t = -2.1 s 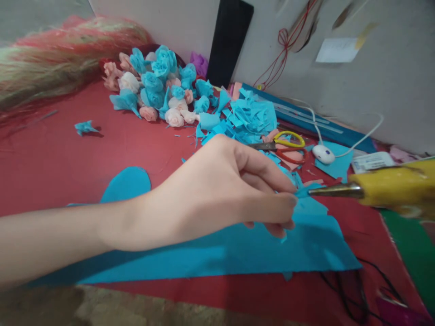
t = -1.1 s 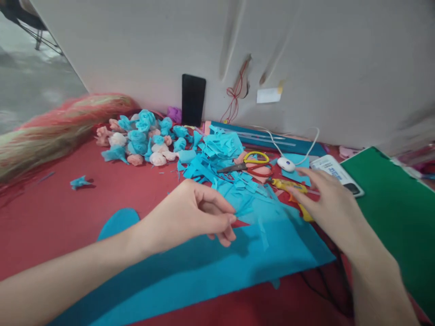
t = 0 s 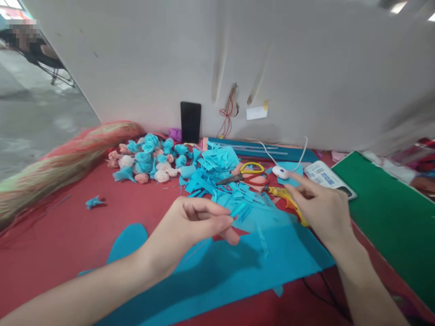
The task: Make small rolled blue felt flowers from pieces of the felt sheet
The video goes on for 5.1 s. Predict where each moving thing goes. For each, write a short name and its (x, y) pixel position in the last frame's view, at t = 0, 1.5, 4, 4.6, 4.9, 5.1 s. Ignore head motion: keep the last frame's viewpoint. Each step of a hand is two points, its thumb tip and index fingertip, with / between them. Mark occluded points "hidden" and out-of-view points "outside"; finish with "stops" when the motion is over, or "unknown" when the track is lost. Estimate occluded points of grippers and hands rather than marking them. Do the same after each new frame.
small blue felt roll on a wire stem: (241, 215) (272, 213) (261, 216) (267, 240) (262, 241) (261, 248)
left hand: (237, 219)/(235, 227) (260, 249)/(275, 224) (255, 214)/(270, 235) (266, 240)/(273, 236) (267, 247)/(269, 234) (261, 244)/(268, 237)
right hand: (289, 182)/(288, 180) (249, 232)/(249, 259) (232, 241)/(221, 258) (251, 222)/(245, 239) (256, 223)/(241, 233) (255, 220)/(240, 231)

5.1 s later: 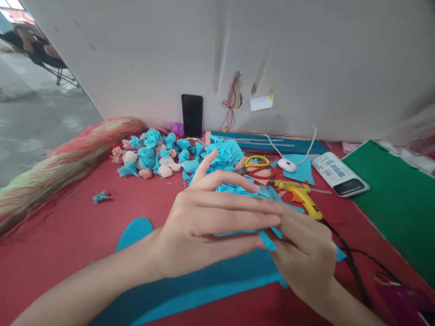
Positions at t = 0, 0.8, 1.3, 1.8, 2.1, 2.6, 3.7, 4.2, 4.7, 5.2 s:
small blue felt roll on a wire stem: (267, 241) (260, 188) (255, 189) (264, 192) (264, 199) hidden hidden (184, 126) (199, 134) (236, 167)
left hand: (268, 237)/(275, 230) (222, 172)/(222, 143) (251, 204)/(256, 211) (257, 205)/(246, 234) (258, 216)/(261, 225) (260, 239)/(258, 236) (239, 223)/(246, 230) (186, 134)/(194, 139) (199, 142)/(207, 143) (237, 174)/(241, 178)
right hand: (261, 212)/(245, 224) (238, 207)/(235, 218) (236, 212)/(232, 219) (242, 218)/(236, 233) (238, 226)/(233, 240) (287, 188)/(280, 187) (308, 167)/(315, 162) (286, 169)/(283, 168) (271, 178)/(265, 165) (237, 205)/(229, 213)

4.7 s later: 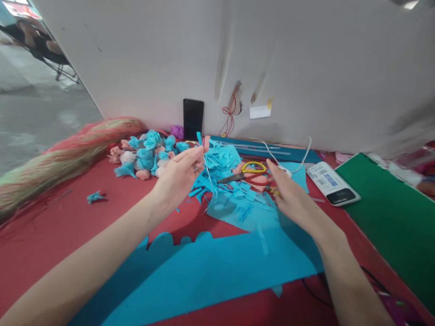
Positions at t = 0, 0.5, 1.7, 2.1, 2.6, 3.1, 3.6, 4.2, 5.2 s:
small blue felt roll on a wire stem: (200, 139) (235, 173) (255, 211) (259, 236) (259, 254) (253, 243) (254, 238) (238, 188) (237, 180)
left hand: (199, 147)/(207, 148) (235, 180)/(239, 184) (258, 224)/(258, 222) (256, 232)/(252, 232) (262, 245)/(260, 243) (261, 245)/(254, 241) (261, 245)/(255, 239) (245, 201)/(250, 210) (242, 190)/(242, 202)
right hand: (267, 184)/(262, 172) (234, 210)/(226, 218) (239, 215)/(238, 240) (238, 219)/(224, 231) (242, 224)/(228, 233) (264, 239)/(262, 245) (266, 228)/(265, 243) (273, 179)/(266, 183) (264, 183)/(268, 185)

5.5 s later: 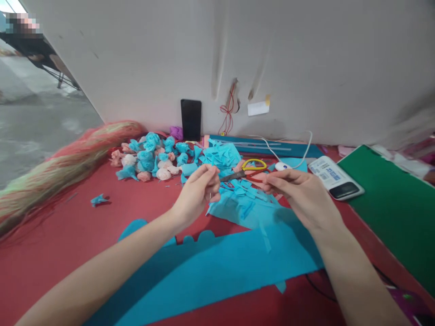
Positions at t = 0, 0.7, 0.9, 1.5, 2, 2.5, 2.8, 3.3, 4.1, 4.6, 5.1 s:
small blue felt roll on a wire stem: (235, 178) (235, 177) (239, 187) (240, 201) (243, 200) (225, 172) (237, 203) (233, 216) (231, 222) (236, 208) (242, 240)
left hand: (225, 166)/(221, 178) (262, 192)/(262, 195) (259, 195)/(262, 195) (248, 194)/(256, 194) (244, 190)/(255, 187) (243, 185)/(255, 185) (246, 205)/(267, 199) (246, 203)/(260, 209) (266, 219)/(258, 217) (267, 219)/(269, 208) (264, 211)/(264, 211)
right hand: (264, 176)/(264, 177) (264, 184)/(267, 185) (261, 186)/(260, 185) (261, 184)/(257, 188) (263, 185)/(255, 187) (268, 186)/(253, 185) (276, 202)/(267, 201) (283, 206)/(271, 210) (287, 189)/(276, 190) (290, 194)/(283, 198) (287, 193)/(272, 213)

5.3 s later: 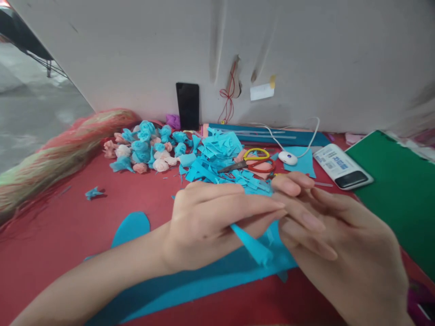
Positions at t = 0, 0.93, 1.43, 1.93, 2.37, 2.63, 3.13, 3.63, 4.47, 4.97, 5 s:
small blue felt roll on a wire stem: (254, 246) (266, 253) (255, 244) (218, 155) (229, 165) (234, 171) (228, 174) (245, 226) (207, 146) (235, 225) (239, 232)
left hand: (276, 216)/(279, 215) (286, 257)/(301, 273) (283, 245)/(297, 262) (277, 196)/(264, 207) (277, 188)/(270, 205) (287, 196)/(275, 212) (290, 203)/(289, 211) (287, 219)/(288, 206) (266, 172)/(267, 183) (273, 209)/(281, 214) (274, 211)/(281, 212)
right hand: (300, 183)/(302, 189) (315, 191)/(296, 194) (320, 183)/(314, 183) (287, 193)/(269, 194) (255, 210)/(261, 206) (259, 211)/(259, 225) (277, 201)/(270, 217) (304, 196)/(282, 208) (295, 201)/(268, 198) (313, 211)/(294, 227) (313, 211)/(298, 230)

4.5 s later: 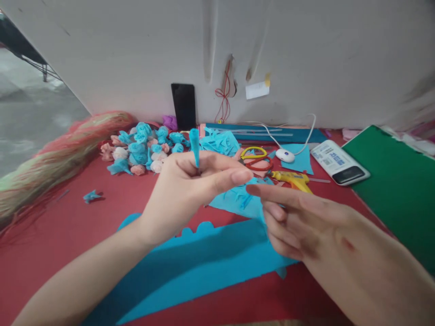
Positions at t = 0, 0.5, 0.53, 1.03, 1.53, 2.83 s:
small blue felt roll on a wire stem: (195, 146) (225, 222) (229, 229) (223, 215) (202, 195) (232, 222)
left hand: (253, 170)/(254, 180) (262, 206)/(269, 210) (263, 207)/(269, 208) (254, 210)/(271, 207) (255, 196)/(244, 199) (250, 203)/(261, 199)
right hand: (284, 197)/(258, 195) (299, 206)/(280, 222) (300, 206)/(284, 225) (303, 193)/(257, 205) (293, 194)/(259, 184) (283, 195)/(266, 216)

